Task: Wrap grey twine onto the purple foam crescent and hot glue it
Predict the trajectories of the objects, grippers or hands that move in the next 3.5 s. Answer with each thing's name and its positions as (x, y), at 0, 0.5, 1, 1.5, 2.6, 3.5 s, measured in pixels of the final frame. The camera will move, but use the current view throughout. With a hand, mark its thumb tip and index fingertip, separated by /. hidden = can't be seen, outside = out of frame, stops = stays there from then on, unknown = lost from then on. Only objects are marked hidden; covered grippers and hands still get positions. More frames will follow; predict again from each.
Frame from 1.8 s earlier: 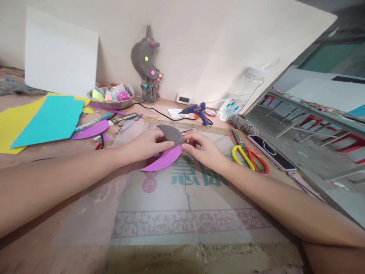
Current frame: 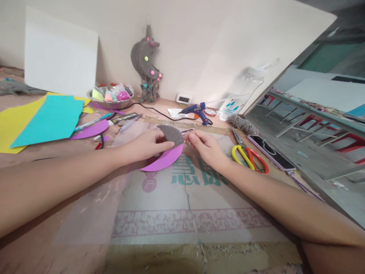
left hand: (176, 145)/(166, 151) (176, 142)/(164, 149) (177, 138)/(164, 147) (176, 147)/(165, 152) (176, 148)/(170, 153) (177, 142)/(168, 150)
right hand: (188, 136)/(184, 142) (185, 139)/(184, 144) (184, 141)/(181, 144) (186, 140)/(183, 144) (181, 144)/(182, 148) (182, 143)/(181, 146)

